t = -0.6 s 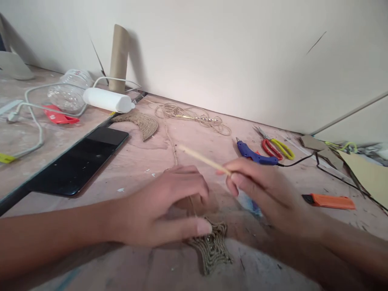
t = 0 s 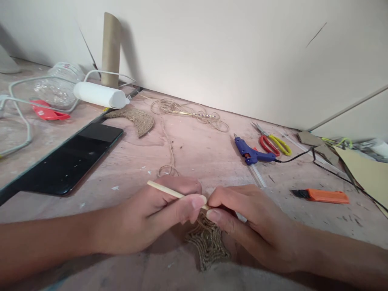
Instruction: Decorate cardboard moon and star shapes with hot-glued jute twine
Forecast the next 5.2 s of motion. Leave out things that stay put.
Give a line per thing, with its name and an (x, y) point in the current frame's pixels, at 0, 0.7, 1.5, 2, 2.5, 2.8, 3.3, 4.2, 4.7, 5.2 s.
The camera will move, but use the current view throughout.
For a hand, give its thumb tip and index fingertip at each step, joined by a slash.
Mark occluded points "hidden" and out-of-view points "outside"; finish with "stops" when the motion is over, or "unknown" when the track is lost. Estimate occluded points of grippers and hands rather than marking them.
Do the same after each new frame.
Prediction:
thin wooden stick: (203, 207) hidden (203, 201) hidden (261, 193) (258, 217) (247, 205) (259, 221) (255, 231) (263, 230)
left hand: (207, 195)/(181, 228) (218, 188)/(176, 228) (204, 179)/(170, 215) (214, 188)/(173, 224) (224, 252)/(214, 228) (189, 251)/(202, 236) (188, 245)/(192, 235) (196, 241)/(191, 238) (195, 237)/(200, 241) (193, 222)/(199, 243)
right hand: (205, 212)/(214, 230) (214, 193)/(220, 201) (221, 174)/(209, 169) (216, 180)/(239, 201) (210, 243)/(198, 210) (212, 241)/(205, 232) (245, 217)/(237, 237) (261, 209)/(258, 246) (259, 242)/(257, 264) (263, 219)/(264, 256)

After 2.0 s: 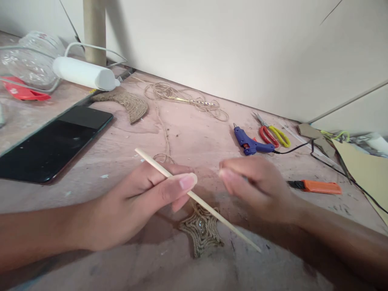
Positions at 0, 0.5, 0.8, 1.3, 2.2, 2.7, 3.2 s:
thin wooden stick: (196, 198) (280, 181) (274, 220) (263, 210) (270, 223) (264, 234) (273, 233)
long jute twine: (164, 135) (164, 135) (168, 135) (170, 138) (170, 140) stops
left hand: (210, 177)/(165, 214) (218, 241)/(208, 218) (183, 240)/(196, 226) (182, 234)/(186, 225) (190, 230)/(185, 228) (189, 226)/(193, 231) (187, 212)/(193, 232)
right hand: (212, 170)/(235, 191) (204, 233)/(193, 200) (206, 231)/(199, 221) (241, 207)/(232, 226) (257, 199)/(252, 235) (254, 232)/(251, 252) (260, 209)/(258, 245)

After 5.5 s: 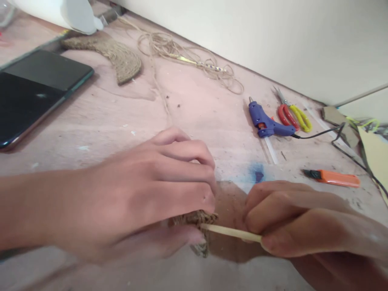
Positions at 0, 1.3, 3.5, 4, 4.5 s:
twine-covered cardboard star: (198, 224) (190, 220) hidden (190, 231) (191, 230)
thin wooden stick: (282, 242) (261, 248) (270, 246) (283, 235) (280, 239)
left hand: (203, 227)/(193, 226) (197, 220)/(185, 216) unknown

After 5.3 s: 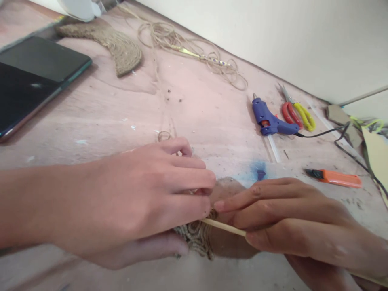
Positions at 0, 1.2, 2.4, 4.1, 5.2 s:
twine-covered cardboard star: (196, 230) (204, 216) (205, 213) (199, 216) (203, 202)
thin wooden stick: (279, 246) (297, 231) (297, 230) (318, 204) (264, 167)
red and yellow handled scissors: (294, 112) (294, 112) (294, 112) (294, 112) (326, 129)
long jute twine: (166, 104) (167, 103) (167, 104) (158, 94) (154, 88)
left hand: (206, 231)/(194, 222) (199, 204)/(187, 222) (206, 212)/(179, 209) (187, 206)/(198, 192) (192, 178)/(179, 190)

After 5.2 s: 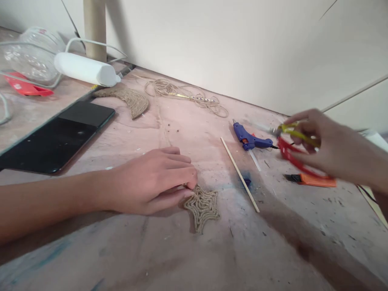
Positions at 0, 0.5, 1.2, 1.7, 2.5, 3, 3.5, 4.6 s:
twine-covered cardboard star: (202, 206) (202, 210) (203, 211) (202, 213) (200, 203) (200, 213) (195, 213) (196, 212)
thin wooden stick: (239, 173) (239, 173) (239, 173) (239, 173) (239, 173) (235, 177) (255, 208) (247, 213)
red and yellow handled scissors: (291, 141) (253, 218) (238, 218) (236, 219) (274, 162) (269, 162) stops
left hand: (192, 188)/(183, 198) (192, 184)/(188, 198) (199, 190)/(190, 200) (198, 190)/(191, 198) (200, 209)/(196, 187) (192, 221)/(205, 201) (179, 217)/(186, 208) (181, 221)/(184, 210)
right hand: (279, 145)/(285, 125) (258, 220)/(251, 203) (248, 218)/(255, 225) (251, 220)/(267, 232) (275, 170)/(275, 155) (242, 178)/(222, 166) (266, 229)/(255, 236) (251, 254)/(239, 236)

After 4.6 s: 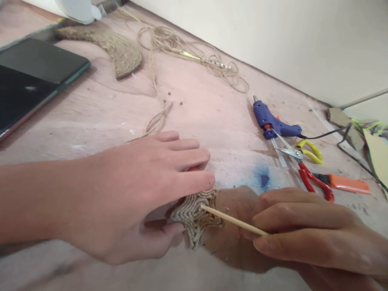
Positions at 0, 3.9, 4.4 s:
thin wooden stick: (282, 242) (322, 265) (339, 277)
right hand: (268, 281)/(251, 251) (256, 229)/(258, 260) (265, 236)/(259, 267)

